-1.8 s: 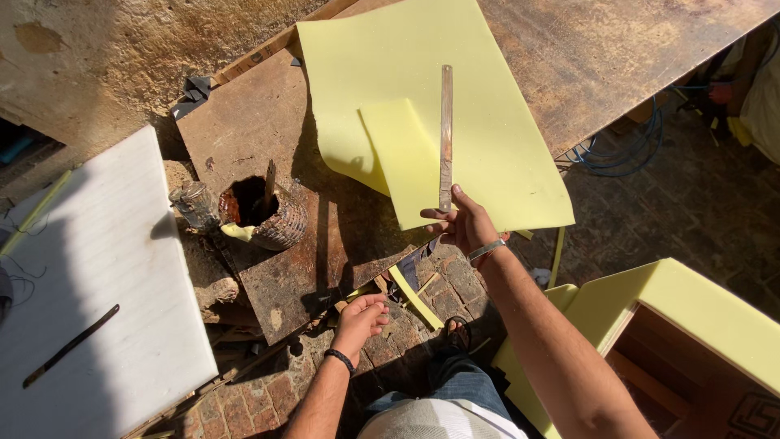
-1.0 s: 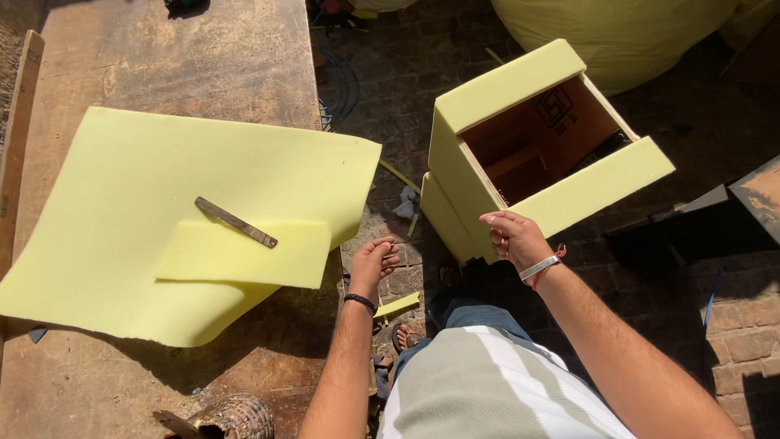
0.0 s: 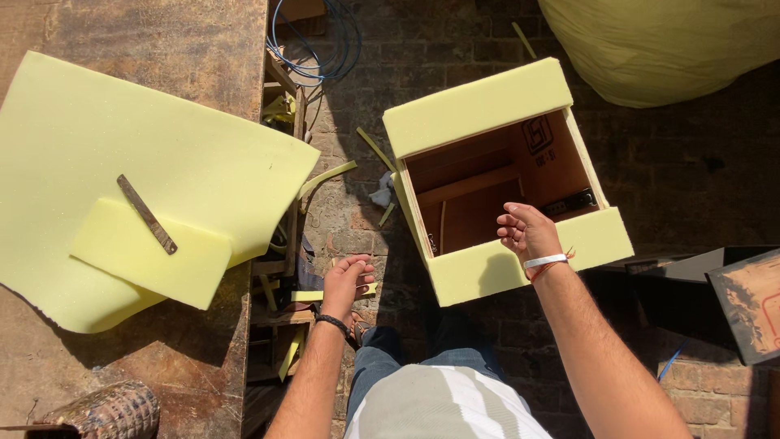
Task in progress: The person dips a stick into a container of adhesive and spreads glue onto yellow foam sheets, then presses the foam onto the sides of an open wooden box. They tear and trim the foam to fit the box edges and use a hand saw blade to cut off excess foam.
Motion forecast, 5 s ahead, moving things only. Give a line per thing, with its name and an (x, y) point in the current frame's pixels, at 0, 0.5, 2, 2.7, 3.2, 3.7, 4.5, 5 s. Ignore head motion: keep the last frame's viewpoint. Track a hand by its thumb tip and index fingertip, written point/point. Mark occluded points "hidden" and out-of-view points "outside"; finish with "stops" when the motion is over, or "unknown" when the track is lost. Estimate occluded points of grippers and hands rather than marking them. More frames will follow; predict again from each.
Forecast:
wooden box fully covered in yellow foam: (502, 185) (501, 184) (669, 174) (623, 87) (586, 135) (599, 143) (604, 188) (583, 176)
foam-sided wooden box with printed plywood front: (401, 201) (401, 201) (401, 201) (401, 201) (401, 201) (401, 201) (438, 210) (415, 206)
left hand: (361, 264)/(367, 259) (362, 289)/(362, 282) (405, 259)/(402, 250) unknown
right hand: (509, 205)/(505, 205) (490, 112)/(489, 128) (766, 58)/(719, 49) (654, 126)/(631, 105) (629, 165)/(608, 154) (615, 186)/(598, 190) (650, 249)/(625, 265) (598, 251)/(576, 250)

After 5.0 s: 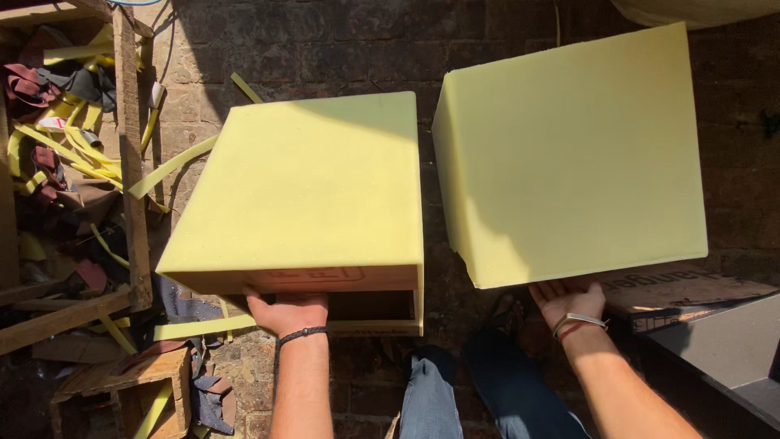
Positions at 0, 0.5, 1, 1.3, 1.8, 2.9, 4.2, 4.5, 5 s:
wooden box fully covered in yellow foam: (573, 159) (539, 153) (332, 295) stops
foam-sided wooden box with printed plywood front: (311, 207) (199, 352) outside outside (393, 284) (499, 200) stops
left hand: (247, 288)/(272, 259) outside/(158, 398) outside outside (326, 126)/(316, 131) outside outside outside outside
right hand: (586, 270)/(556, 261) (516, 203)/(495, 181) (385, 380)/(395, 386) (402, 416)/outside (584, 346)/(542, 359) (498, 327)/(477, 290) outside outside outside

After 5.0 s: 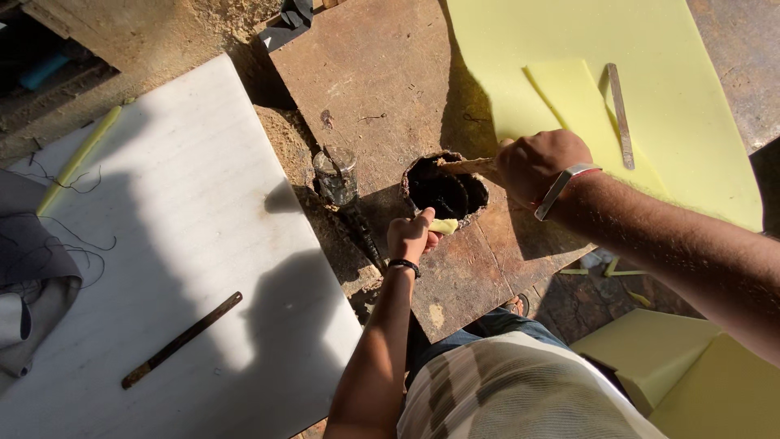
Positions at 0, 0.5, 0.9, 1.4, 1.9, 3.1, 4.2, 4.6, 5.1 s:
crusty glue can with foam grip: (444, 191) (485, 192) (614, 256) outside outside outside outside outside outside
wooden glue stick: (478, 166) (580, 200) (668, 305) outside outside outside outside outside outside
left hand: (432, 209)/(437, 234) (466, 210)/(462, 239) (551, 249)/(527, 271) (724, 367)/(683, 369) outside (748, 349)/(726, 372) (729, 333)/(708, 359) (736, 349)/(711, 371) (756, 377)/(724, 393)
right hand: (518, 175)/(524, 177) (631, 218)/(632, 212) (709, 355)/(705, 344) outside outside outside outside outside outside

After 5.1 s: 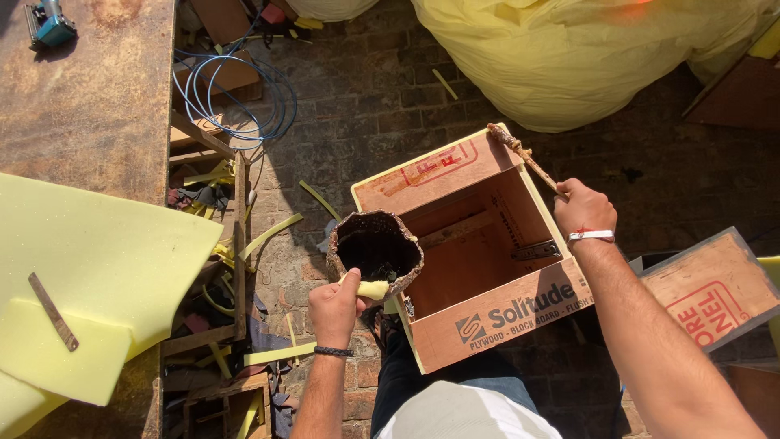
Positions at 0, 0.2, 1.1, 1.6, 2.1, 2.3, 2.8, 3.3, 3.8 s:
wooden glue stick: (526, 159) (465, 180) (537, 153) (541, 190) (537, 160) (539, 185) (543, 186) (545, 184) (513, 158)
right hand: (538, 196)/(537, 189) (520, 204)/(518, 198) (556, 195)/(562, 187) (572, 228)/(577, 219) (562, 208)/(567, 200) (570, 223)/(574, 216) (576, 224)/(581, 216) (574, 232)/(579, 224) (544, 192)/(545, 186)

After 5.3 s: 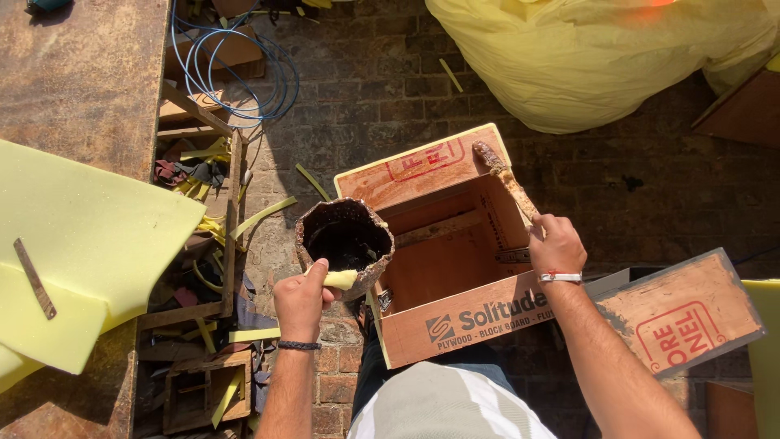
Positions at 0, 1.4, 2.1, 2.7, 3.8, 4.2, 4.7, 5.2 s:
crusty glue can with foam grip: (345, 244) (243, 347) outside outside outside stops
wooden glue stick: (509, 184) (389, 202) (157, 395) outside stops
rectangular yellow foam strip: (44, 323) (44, 323) (44, 323) (44, 323) (16, 295) (274, 353) (423, 342) (464, 265)
left hand: (322, 262)/(329, 290) (246, 348)/(264, 375) outside outside (160, 430)/(179, 419) (148, 378)/(190, 341) (287, 315)/(293, 297) (333, 273)/(333, 269)
right hand: (527, 226)/(534, 219) (422, 226)/(426, 217) outside (188, 306)/(184, 296) (89, 282)/(77, 265) (335, 310)/(329, 291) (530, 346)/(536, 330) (560, 239)/(575, 227)

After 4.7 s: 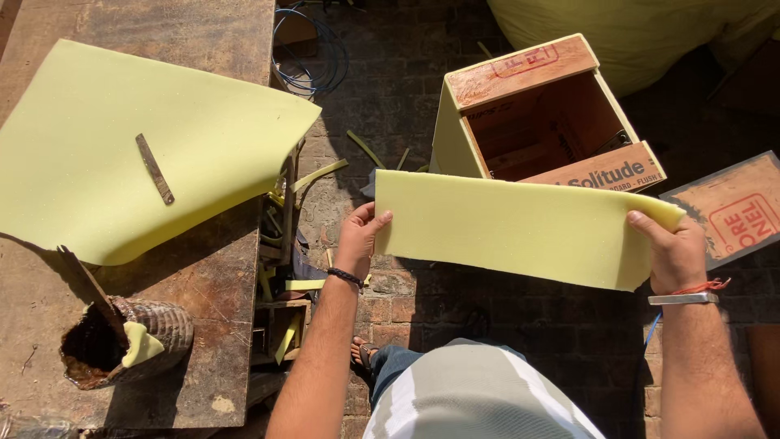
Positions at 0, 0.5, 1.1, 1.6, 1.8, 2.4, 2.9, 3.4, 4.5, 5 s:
rectangular yellow foam strip: (522, 229) (551, 165) (555, 118) (541, 117) (548, 122) (555, 132) (541, 125) (516, 133) (520, 119) (528, 106)
left hand: (387, 213)/(386, 204) (420, 186)/(417, 187) (445, 149)/(440, 153) (433, 159)/(426, 162) (435, 166)/(429, 169) (437, 171)/(431, 173) (480, 138)/(448, 118) (536, 127)/(508, 97) (494, 128)/(469, 100) (469, 125)/(443, 98)
right hand: (632, 213)/(633, 205) (643, 132)/(654, 123) (639, 87)/(655, 79) (611, 85)/(620, 80) (619, 91)/(628, 88) (627, 104)/(633, 107) (616, 96)/(626, 93) (599, 91)/(607, 84) (546, 106)/(559, 76) (481, 114)/(485, 83)

